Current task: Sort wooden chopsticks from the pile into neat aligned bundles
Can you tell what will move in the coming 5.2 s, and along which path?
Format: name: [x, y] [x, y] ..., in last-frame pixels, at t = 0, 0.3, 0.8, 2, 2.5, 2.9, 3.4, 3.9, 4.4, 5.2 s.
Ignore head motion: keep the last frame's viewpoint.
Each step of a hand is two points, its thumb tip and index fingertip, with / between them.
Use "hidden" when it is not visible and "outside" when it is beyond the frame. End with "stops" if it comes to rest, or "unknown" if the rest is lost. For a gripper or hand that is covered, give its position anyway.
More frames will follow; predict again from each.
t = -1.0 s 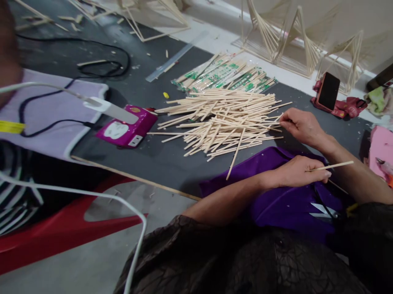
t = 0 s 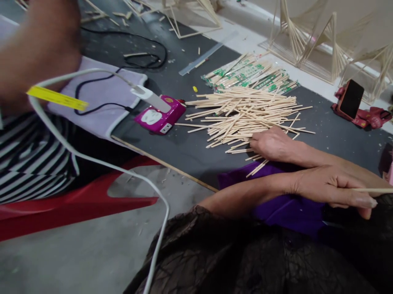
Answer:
bundle of wooden chopsticks: [368, 190] [370, 188] [323, 126] hidden hidden hidden [311, 118] [323, 128] [323, 127] [326, 130]
pair of wooden chopsticks: hidden hidden [359, 82] [346, 141] [347, 129] [322, 129] hidden hidden hidden hidden
left hand: [380, 219]/[365, 227] [375, 207]/[365, 223] [338, 139]/[330, 151] unknown
right hand: [256, 146]/[257, 149] [253, 149]/[250, 149] [353, 81]/[351, 80] [352, 141]/[334, 141] [344, 134]/[335, 134] [324, 139]/[315, 132] [334, 153]/[330, 161] [337, 153]/[330, 155] [332, 158]/[325, 159] [332, 160]/[329, 162]

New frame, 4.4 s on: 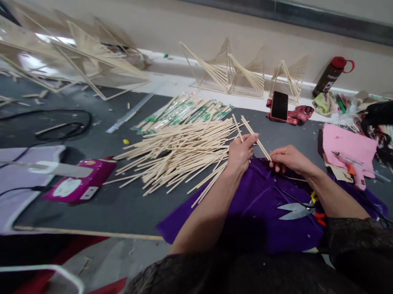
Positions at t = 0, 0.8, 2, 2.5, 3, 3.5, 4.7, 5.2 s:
bundle of wooden chopsticks: [251, 137] [254, 139] [253, 142] [244, 138] [264, 159] [271, 159] [270, 154] [263, 117]
left hand: [262, 135]/[256, 138] [264, 135]/[258, 139] [256, 135]/[257, 141] [248, 131]/[249, 139] [272, 150]/[273, 156] [284, 160]/[282, 165] [277, 148]/[277, 157] [275, 103]/[279, 119]
right hand: [271, 161]/[267, 163] [272, 162]/[271, 164] [274, 159]/[272, 159] [286, 138]/[285, 141] [284, 140]/[280, 137] [277, 141]/[278, 146] [286, 138]/[281, 143] [293, 130]/[289, 131]

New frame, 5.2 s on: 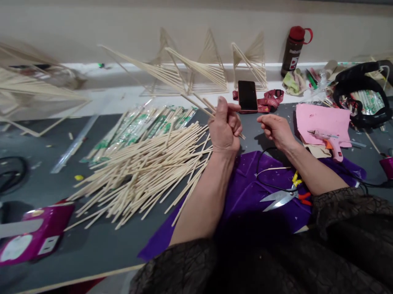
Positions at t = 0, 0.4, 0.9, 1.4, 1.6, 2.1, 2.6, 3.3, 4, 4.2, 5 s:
bundle of wooden chopsticks: [216, 114] [242, 119] [222, 125] [226, 127] [224, 118] [225, 119] [218, 122] [233, 151] [266, 172] [270, 172] [265, 172]
left hand: [224, 94]/[237, 112] [256, 112]/[256, 132] [216, 107]/[232, 114] [229, 108]/[242, 119] [227, 103]/[229, 102] [224, 105]/[225, 106] [203, 103]/[208, 103] [231, 139]/[239, 148] [274, 174]/[278, 184] [277, 175]/[280, 185] [275, 172]/[278, 181]
right hand: [261, 119]/[258, 121] [261, 116]/[259, 119] [251, 130]/[250, 138] [243, 143]/[247, 153] [243, 138]/[245, 149] [241, 141]/[243, 153] [248, 132]/[247, 138] [249, 146]/[251, 150] [252, 128]/[253, 130] [254, 137]/[253, 134] [284, 111]/[282, 112]

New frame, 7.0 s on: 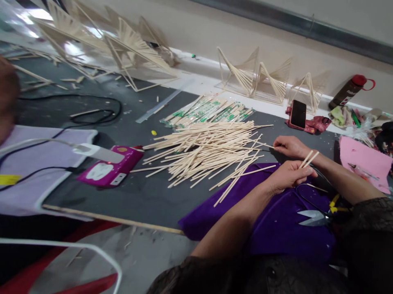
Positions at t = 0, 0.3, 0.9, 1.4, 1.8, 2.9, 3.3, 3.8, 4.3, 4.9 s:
bundle of wooden chopsticks: [303, 166] [304, 168] [305, 168] [269, 147] [266, 147] [289, 163] [290, 163] [300, 138] [301, 142] [302, 146]
single wooden chopstick: [261, 144] [260, 139] [258, 129] [276, 125] [270, 143] hidden hidden hidden hidden hidden
left hand: [317, 170]/[316, 178] [319, 172]/[318, 181] [319, 173]/[318, 182] [283, 139]/[279, 142] [273, 134]/[272, 136] [302, 159]/[298, 164] [304, 157]/[301, 165] [314, 137]/[307, 150] unknown
right hand: [275, 149]/[273, 150] [265, 144]/[261, 143] [268, 137]/[270, 136] [291, 122]/[292, 123] [282, 158]/[280, 159] [299, 138]/[292, 141] [296, 141]/[291, 141] [318, 129]/[315, 119] [308, 131]/[307, 129] [308, 136]/[302, 136]

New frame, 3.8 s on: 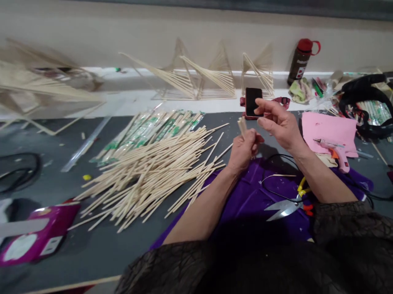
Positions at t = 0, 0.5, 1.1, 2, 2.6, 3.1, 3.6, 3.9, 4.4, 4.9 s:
bundle of wooden chopsticks: [246, 135] [248, 139] [251, 143] [261, 134] [261, 133] [261, 133] [243, 129] [243, 126] [244, 126] [244, 143]
right hand: [256, 121]/[254, 108] [258, 122]/[257, 120] [253, 130]/[250, 130] [257, 127]/[255, 133] [260, 127]/[259, 133] [260, 126]/[257, 130] [255, 140]/[256, 146] [255, 143]/[258, 148] [254, 145]/[256, 150] [256, 139]/[256, 144]

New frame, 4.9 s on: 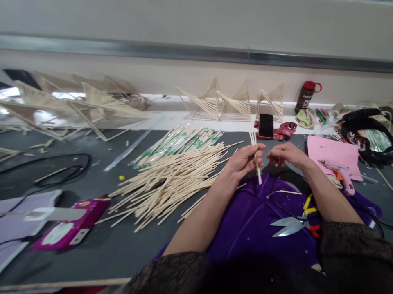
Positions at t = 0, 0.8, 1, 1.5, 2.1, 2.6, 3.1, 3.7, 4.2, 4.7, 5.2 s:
bundle of wooden chopsticks: [256, 158] [258, 192] [257, 193] [258, 198] [254, 206] [257, 206] [252, 206] [258, 206] [237, 180] [224, 169] [226, 169]
single wooden chopstick: hidden hidden hidden hidden hidden hidden hidden hidden [210, 146] [224, 165] hidden
left hand: [262, 146]/[263, 148] [267, 182]/[268, 188] [265, 183]/[268, 189] [263, 193]/[274, 200] [259, 208]/[270, 214] [260, 208]/[272, 214] [253, 206]/[267, 216] [264, 208]/[270, 215] [240, 173]/[249, 175] [225, 161]/[228, 160] [224, 161]/[228, 158]
right hand: [267, 155]/[266, 160] [261, 169]/[267, 171] [259, 171]/[266, 173] [265, 162]/[268, 160] [217, 180]/[217, 180] [212, 185]/[217, 186] [214, 176]/[219, 178] [214, 175]/[218, 177] [217, 161]/[222, 160] [233, 175]/[235, 175] [239, 182]/[240, 184]

